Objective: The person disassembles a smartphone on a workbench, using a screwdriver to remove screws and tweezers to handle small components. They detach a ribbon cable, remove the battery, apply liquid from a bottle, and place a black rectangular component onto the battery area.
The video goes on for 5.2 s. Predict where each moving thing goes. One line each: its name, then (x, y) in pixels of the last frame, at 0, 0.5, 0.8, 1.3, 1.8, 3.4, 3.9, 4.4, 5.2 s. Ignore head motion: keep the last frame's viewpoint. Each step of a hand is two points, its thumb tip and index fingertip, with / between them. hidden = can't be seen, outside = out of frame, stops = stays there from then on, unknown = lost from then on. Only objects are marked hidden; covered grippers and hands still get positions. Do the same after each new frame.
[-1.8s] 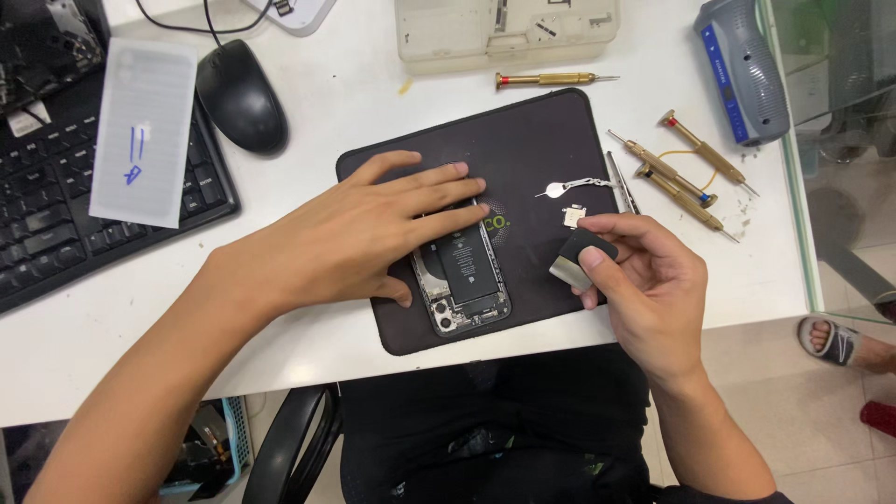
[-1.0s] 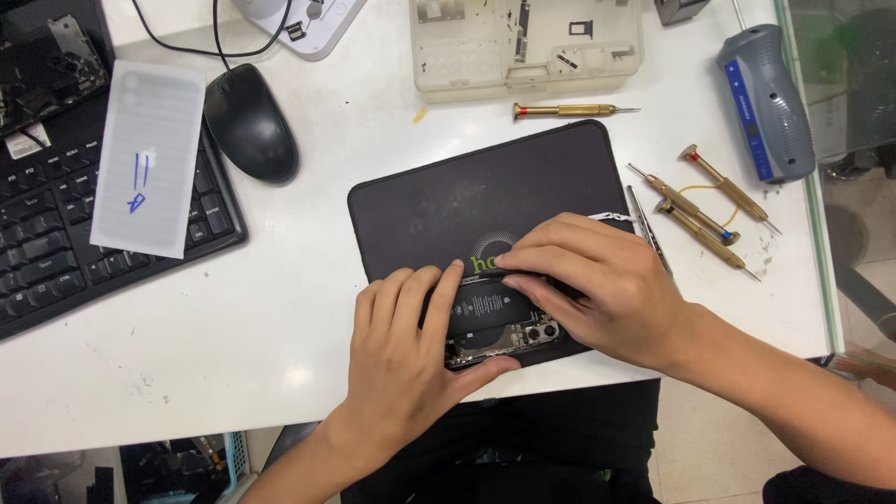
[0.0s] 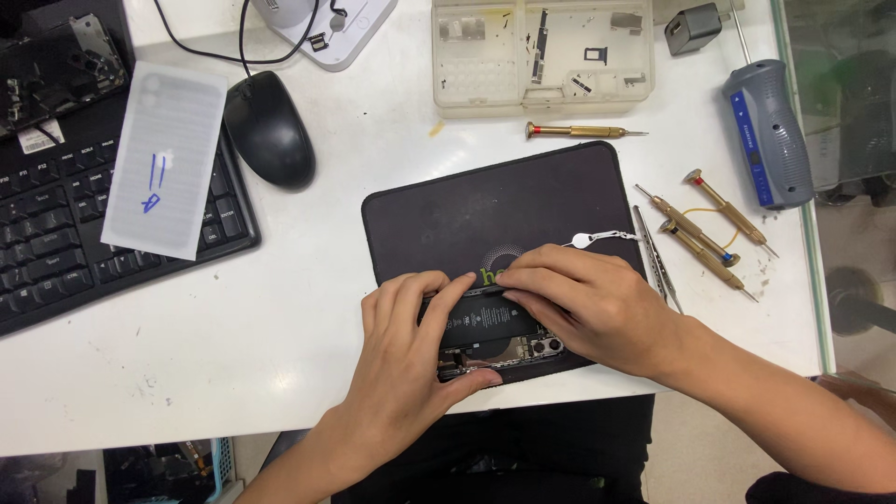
opened smartphone: (486, 329) (494, 337) (498, 358) (506, 365) (472, 378) (531, 412) (526, 359) (503, 341) (498, 342)
squeeze bottle with blue nozzle: hidden hidden hidden hidden hidden hidden hidden (891, 496) (617, 313)
left hand: (500, 388)/(471, 280) (505, 397)/(479, 283) (513, 411)/(478, 285) (506, 410)/(477, 305) (465, 417)/(449, 332) (501, 442)/(502, 378) (527, 410)/(505, 306) (507, 398)/(496, 319) (507, 402)/(503, 327)
right hand: (512, 303)/(503, 278) (518, 305)/(501, 271) (541, 321)/(529, 257) (766, 463)/(793, 448) (811, 476)/(820, 454) outside unknown

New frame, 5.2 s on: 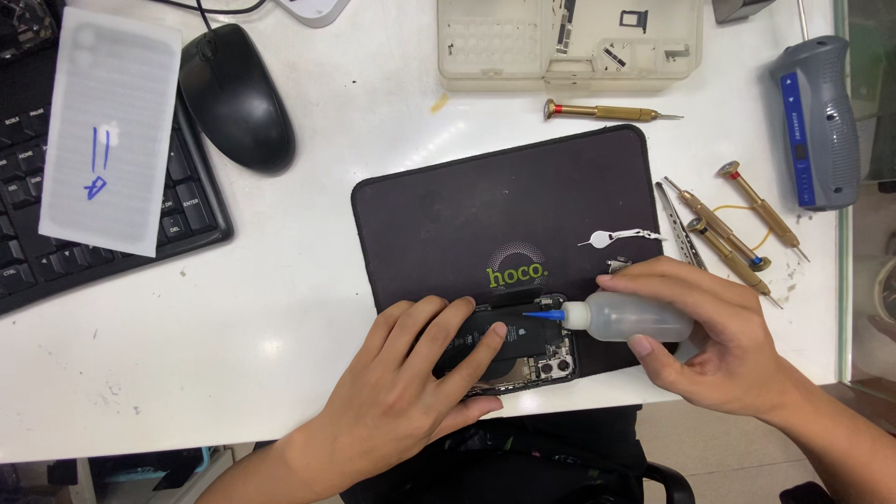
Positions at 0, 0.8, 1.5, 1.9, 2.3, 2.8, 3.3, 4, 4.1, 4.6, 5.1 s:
black pry tool with metal blade: (514, 298) (514, 298) (514, 298) (514, 298) (514, 298) (514, 298) (514, 298) (514, 298) (514, 298) (521, 287) (515, 277)
squeeze bottle with blue nozzle: (624, 316) (614, 314) (614, 315) (615, 314) (616, 314) (624, 314) (640, 317) (730, 132) (731, 136) (740, 141) (740, 141)
left hand: (497, 413)/(497, 331) (499, 420)/(497, 335) (500, 421)/(499, 337) (500, 420)/(498, 336) (500, 419)/(498, 335) (497, 418)/(496, 335) (497, 418)/(497, 335) (493, 402)/(473, 325) (493, 405)/(473, 324) (496, 406)/(474, 316) (492, 402)/(470, 312)
right hand: (629, 340)/(609, 284) (616, 337)/(600, 281) (612, 340)/(602, 282) (613, 338)/(605, 281) (615, 339)/(605, 281) (623, 335)/(614, 280) (646, 338)/(628, 286) (697, 160)/(762, 105) (700, 159)/(768, 104) (522, 323)/(515, 276) (506, 293)/(505, 267)

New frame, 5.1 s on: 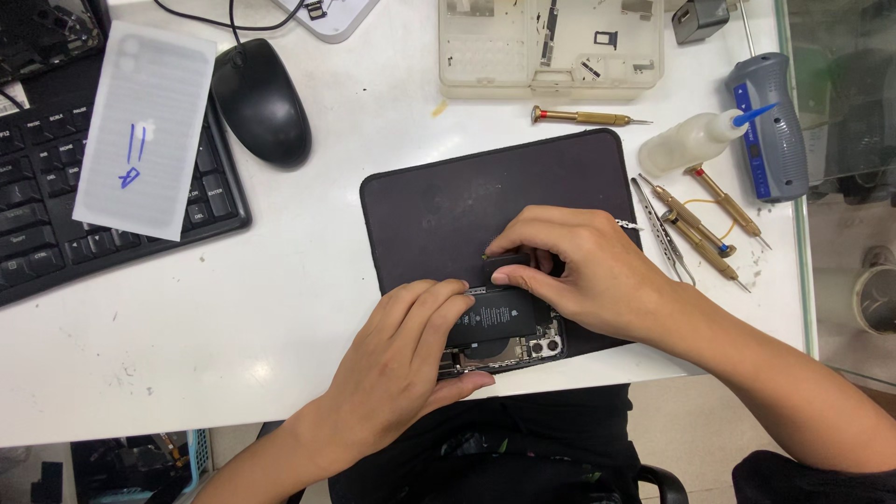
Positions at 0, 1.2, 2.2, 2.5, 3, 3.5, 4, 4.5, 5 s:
left hand: (488, 383)/(466, 297) (492, 387)/(470, 299) (493, 390)/(471, 301) (490, 386)/(470, 298) (507, 374)/(483, 288) (516, 344)/(500, 294) (520, 344)/(501, 294) (520, 343)/(499, 290) (525, 339)/(498, 290)
right hand: (497, 281)/(496, 258) (493, 279)/(503, 253) (493, 277)/(500, 252) (495, 282)/(493, 242) (490, 278)/(492, 232) (493, 277)/(500, 235) stops

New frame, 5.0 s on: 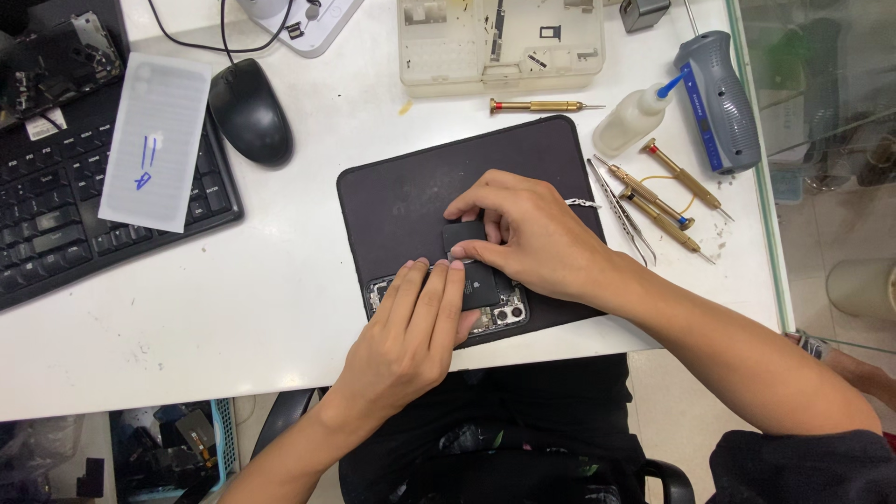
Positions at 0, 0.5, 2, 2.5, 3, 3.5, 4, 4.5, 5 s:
opened smartphone: (448, 301) (448, 296) (423, 293) (444, 306) (444, 309) (437, 309) (440, 308) (442, 309) (448, 310)
black pry tool with metal blade: (463, 242) (478, 219) (558, 205) (548, 230) (537, 237) (508, 232) (480, 227) (483, 216) (438, 267)
black phone battery: (448, 288) (452, 284) (414, 285) (448, 297) stops
left hand: (482, 311)/(452, 267) (478, 307)/(454, 270) (434, 307)/(409, 242) (476, 320)/(458, 270) (473, 325)/(456, 272) (417, 384)/(379, 260) (412, 378)/(388, 270) (419, 376)/(385, 268) (421, 375)/(382, 285)
right hand: (455, 257)/(452, 224) (476, 217)/(475, 208) (558, 207)/(553, 183) (536, 230)/(529, 212) (528, 237)/(533, 218) (506, 237)/(497, 216) (478, 234)/(472, 213) (472, 215)/(453, 186) (435, 282)/(425, 255)

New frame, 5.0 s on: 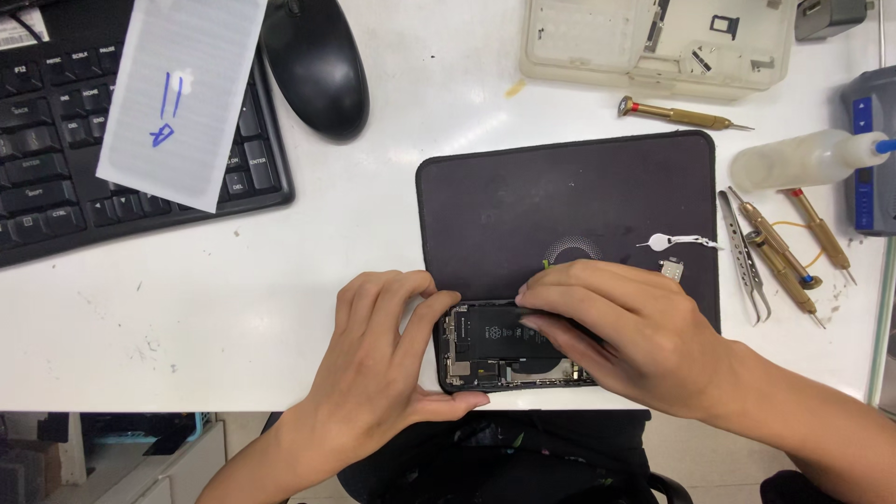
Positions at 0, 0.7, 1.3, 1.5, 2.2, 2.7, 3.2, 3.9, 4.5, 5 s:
black pry tool with metal blade: (543, 311) (528, 299) (523, 302) (522, 304) (518, 294) (520, 294) (514, 282) (508, 280) (503, 280) (497, 280)
left hand: (481, 413)/(448, 300) (481, 409)/(449, 295) (484, 411)/(448, 297) (484, 412)/(449, 297) (483, 419)/(452, 300) (482, 419)/(450, 305) (482, 417)/(451, 307) (481, 417)/(449, 308) (479, 412)/(486, 291) (478, 413)/(483, 289)
right hand: (532, 324)/(532, 295) (523, 315)/(519, 286) (524, 318)/(516, 289) (525, 322)/(513, 293) (510, 309)/(502, 279) (511, 311)/(509, 292) (503, 303)/(501, 264) (496, 302)/(505, 262) (492, 302)/(498, 256) (608, 303)/(627, 241)

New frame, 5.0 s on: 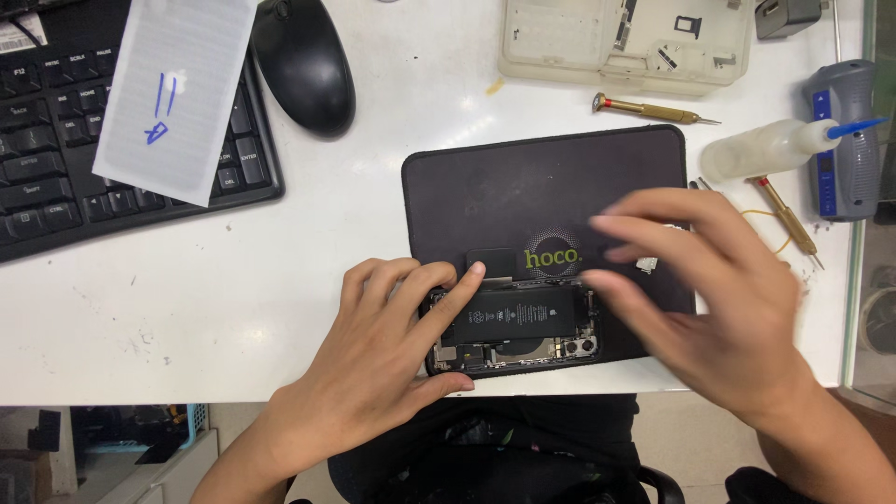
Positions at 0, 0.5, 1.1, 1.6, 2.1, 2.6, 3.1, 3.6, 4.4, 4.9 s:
squeeze bottle with blue nozzle: (767, 148) (767, 148) (741, 203) (602, 238) (604, 240) (601, 243) (600, 244) (606, 241) (599, 245) (600, 246)
right hand: (596, 285)/(611, 224) (749, 209)/outside (706, 224)/(742, 164) (613, 257)/(582, 223) (608, 265)/(572, 233) (601, 271)/(566, 241) (607, 266)/(566, 239) (608, 260)/(578, 235) (601, 268)/(566, 242) (603, 269)/(564, 242)

